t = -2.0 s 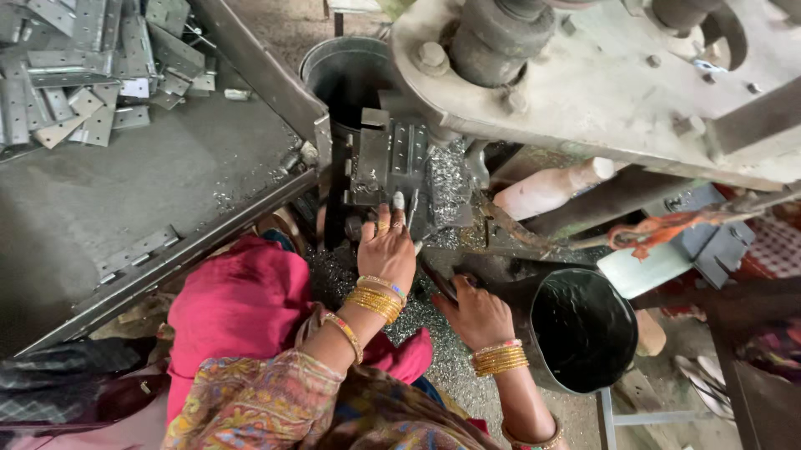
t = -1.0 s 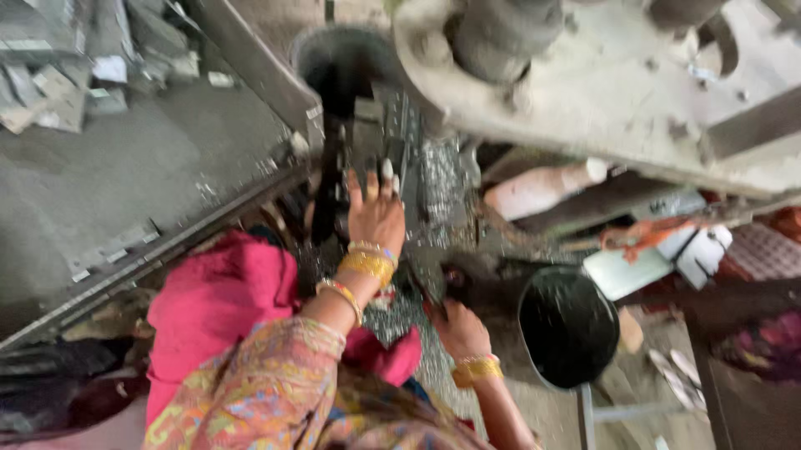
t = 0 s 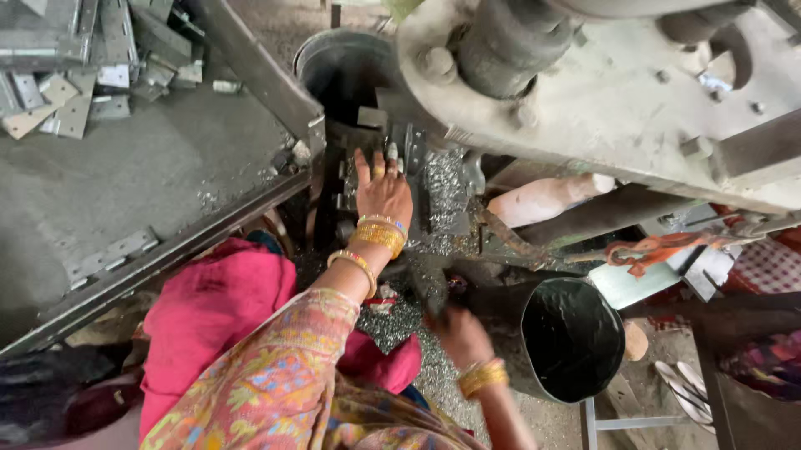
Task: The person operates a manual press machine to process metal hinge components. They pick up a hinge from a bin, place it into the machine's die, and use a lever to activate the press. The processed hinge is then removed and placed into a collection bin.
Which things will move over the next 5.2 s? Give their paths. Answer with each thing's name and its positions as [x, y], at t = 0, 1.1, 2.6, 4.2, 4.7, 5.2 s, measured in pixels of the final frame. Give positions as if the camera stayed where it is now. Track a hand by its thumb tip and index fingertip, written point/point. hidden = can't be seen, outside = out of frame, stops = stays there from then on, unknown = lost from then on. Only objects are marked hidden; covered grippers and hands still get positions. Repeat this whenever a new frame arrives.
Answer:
metal press lever: [429, 300] [442, 281] [430, 278] [386, 311] [386, 311] hidden
steel hinge: [404, 155] [409, 210] [409, 157] [421, 166] stops
bunch of steel hinges: hidden hidden [57, 80] outside [114, 204] [145, 217]
left hand: [397, 192]/[393, 178] [414, 236]/[407, 214] [396, 196]/[396, 183] [97, 131]/[20, 55] [210, 198]/[180, 161] outside
right hand: [428, 320]/[439, 327] [435, 293]/[458, 276] [441, 305]/[459, 318] [489, 256]/[495, 251] unknown

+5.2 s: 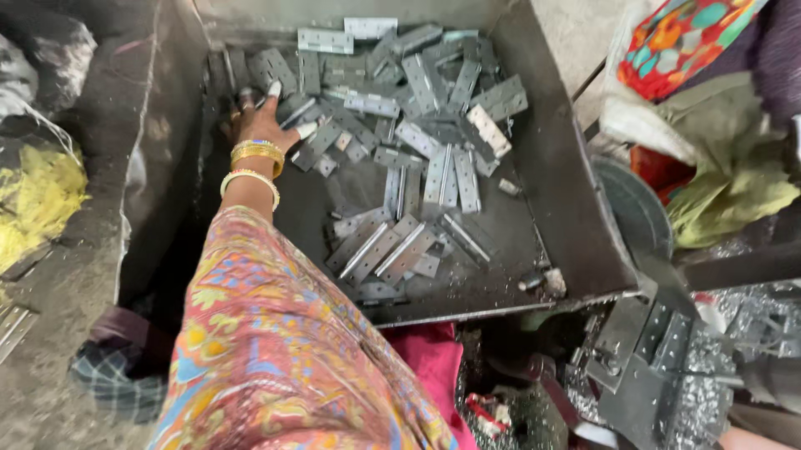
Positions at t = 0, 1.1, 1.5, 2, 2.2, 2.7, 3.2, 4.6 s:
metal press lever: hidden outside outside outside outside [627, 437] [612, 430] [617, 438]
steel hinge: hidden [413, 162] [513, 193] [618, 183] [607, 211] [591, 309] [601, 298] [609, 268]
left hand: [316, 127]/[279, 84] [397, 172]/[403, 151] [498, 200]/[507, 176] [581, 236]/[601, 222] [587, 263]/[605, 245] [596, 346]/[588, 306] [601, 332]/[589, 293] [589, 306]/[583, 290]
right hand: [684, 416]/[689, 416] outside outside outside outside [575, 437]/[598, 433] [567, 446]/outside [566, 439]/[587, 439]

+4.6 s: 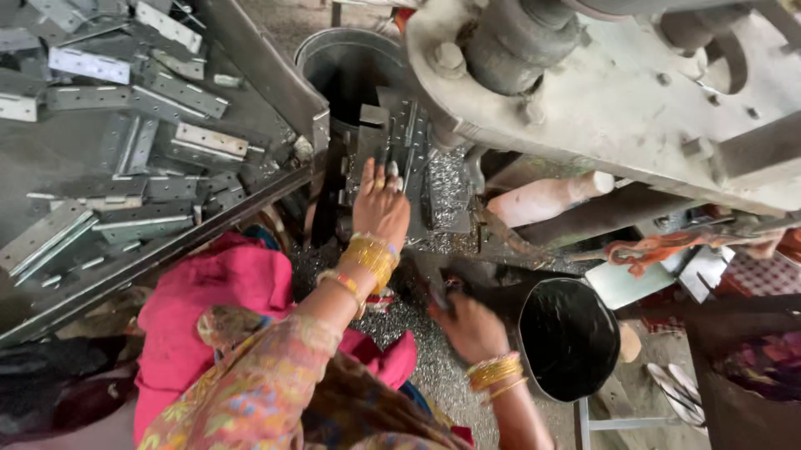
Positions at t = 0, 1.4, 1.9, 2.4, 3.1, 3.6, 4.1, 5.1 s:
metal press lever: [434, 290] [439, 272] [452, 265] [428, 264] [425, 272] [416, 289] [423, 278] [421, 289]
steel hinge: [403, 150] [415, 198] [424, 197] [401, 179] [401, 188] [397, 183] [398, 174] [398, 137]
left hand: [400, 192]/[394, 180] [424, 212]/[425, 194] [422, 213]/[414, 206] [406, 205]/[386, 193] [398, 211]/[386, 189] [395, 209]/[384, 194] [393, 203]/[385, 196] [391, 187]/[387, 180]
right hand: [428, 308]/[446, 298] [453, 246]/[472, 236] [461, 253]/[478, 249] [431, 275]/[450, 262] [424, 281]/[445, 270] [425, 299]/[442, 294] [433, 292]/[436, 306] [431, 297]/[439, 299]

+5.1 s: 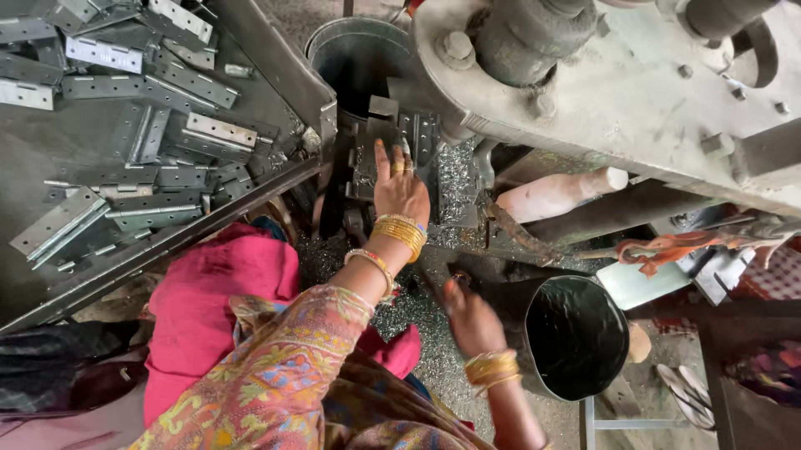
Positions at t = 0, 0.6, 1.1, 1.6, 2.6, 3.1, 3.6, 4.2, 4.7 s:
metal press lever: [434, 291] [464, 296] [455, 275] [473, 284] [443, 295] [431, 293] [445, 288] [437, 300] [430, 301]
steel hinge: [156, 210] [207, 192] [180, 188] [221, 170] [421, 190] [412, 182] [420, 147] stops
left hand: [407, 189]/[403, 182] [218, 198]/[217, 194] [174, 210]/[162, 171] [211, 176]/[210, 163] [425, 212]/[411, 202] [412, 219]/[407, 211] [408, 200]/[404, 195] [409, 184]/[409, 171] [411, 179]/[410, 160]
right hand: [445, 299]/[452, 301] [495, 277]/[504, 263] [488, 246]/[496, 247] [487, 250]/[500, 252] [441, 304]/[460, 310] [454, 302]/[453, 319] [454, 304]/[458, 299] [456, 298]/[455, 318] [441, 305]/[440, 323]

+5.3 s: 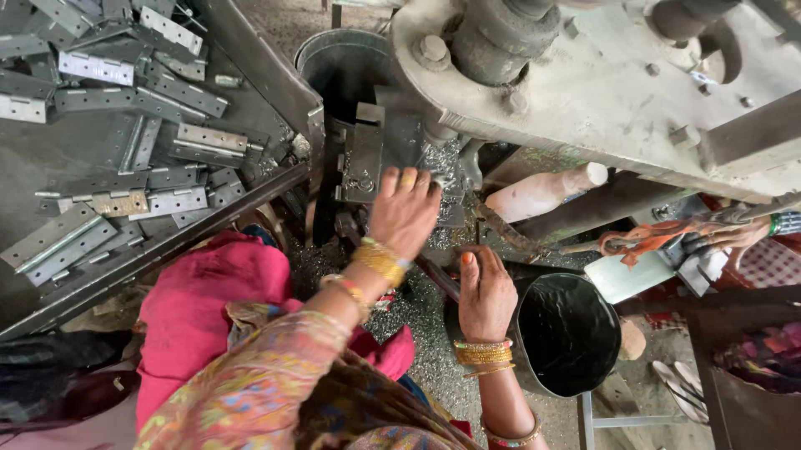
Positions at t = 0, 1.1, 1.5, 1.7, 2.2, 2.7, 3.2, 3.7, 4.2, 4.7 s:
metal press lever: [441, 279] [433, 293] [431, 298] [419, 296] [422, 295] [442, 298] [434, 292] [431, 280] [425, 287] [420, 301]
steel hinge: [423, 191] [402, 166] [401, 158] [402, 150] [393, 140] stops
steel hinge: [59, 243] [59, 243] [59, 243] [59, 243] [59, 243] [28, 239] [361, 207] [396, 188] [391, 189] [394, 173]
left hand: [421, 204]/[420, 193] [405, 202]/[390, 188] [391, 199]/[390, 185] [392, 202]/[389, 190] [405, 191]/[404, 171] [83, 244]/[48, 215] [354, 188]/[348, 161] [410, 217]/[390, 214] [398, 223]/[382, 211] [396, 199]/[388, 187]
right hand: [467, 250]/[467, 251] [440, 294]/[445, 303] [443, 301]/[449, 314] [436, 316]/[435, 300] [436, 310]/[433, 319] [471, 273]/[469, 271] [459, 273]/[460, 274] [446, 272]/[451, 276] [436, 288]/[443, 304] [432, 305]/[435, 312]

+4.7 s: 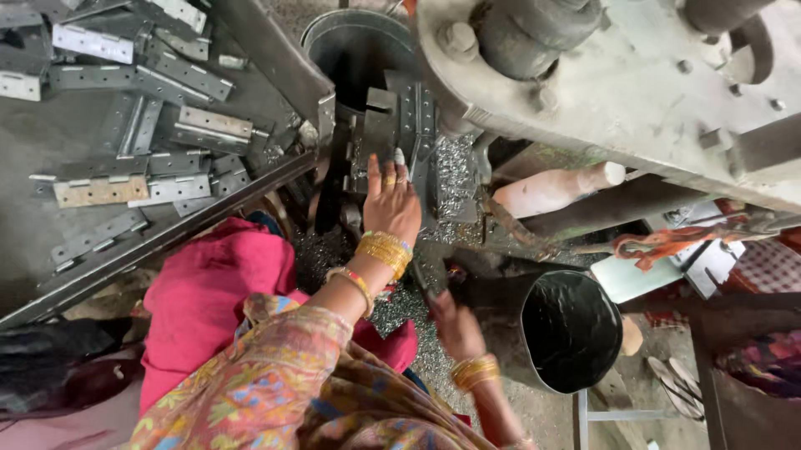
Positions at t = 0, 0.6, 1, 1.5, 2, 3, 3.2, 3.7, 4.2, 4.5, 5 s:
metal press lever: [428, 296] [424, 293] [422, 293] [447, 289] [445, 267] [435, 285] [419, 287] [425, 294] [460, 294] stops
steel hinge: [411, 169] [411, 156] [418, 142] [435, 192] [413, 192] [412, 147] [410, 147] [417, 143] [425, 139] stops
copper-tinted hinge: [101, 190] [101, 190] [101, 190] [101, 190] [101, 190] [101, 190] [101, 190] [101, 190] [101, 190] [67, 192] [128, 180]
left hand: [408, 194]/[400, 181] [404, 191]/[400, 180] [412, 180]/[409, 157] [435, 213]/[437, 201] [412, 215]/[403, 197] [404, 192]/[400, 179] [400, 191]/[400, 173] [412, 189]/[408, 160] [92, 245]/[85, 237] [91, 204]/[88, 184] [144, 181]/[144, 175]
right hand: [441, 301]/[442, 307] [445, 295]/[442, 308] [431, 313]/[433, 314] [483, 256]/[474, 252] [468, 257]/[473, 261] [449, 307]/[453, 288] [433, 298]/[437, 313] [436, 301]/[433, 308] [492, 268]/[491, 266] stops

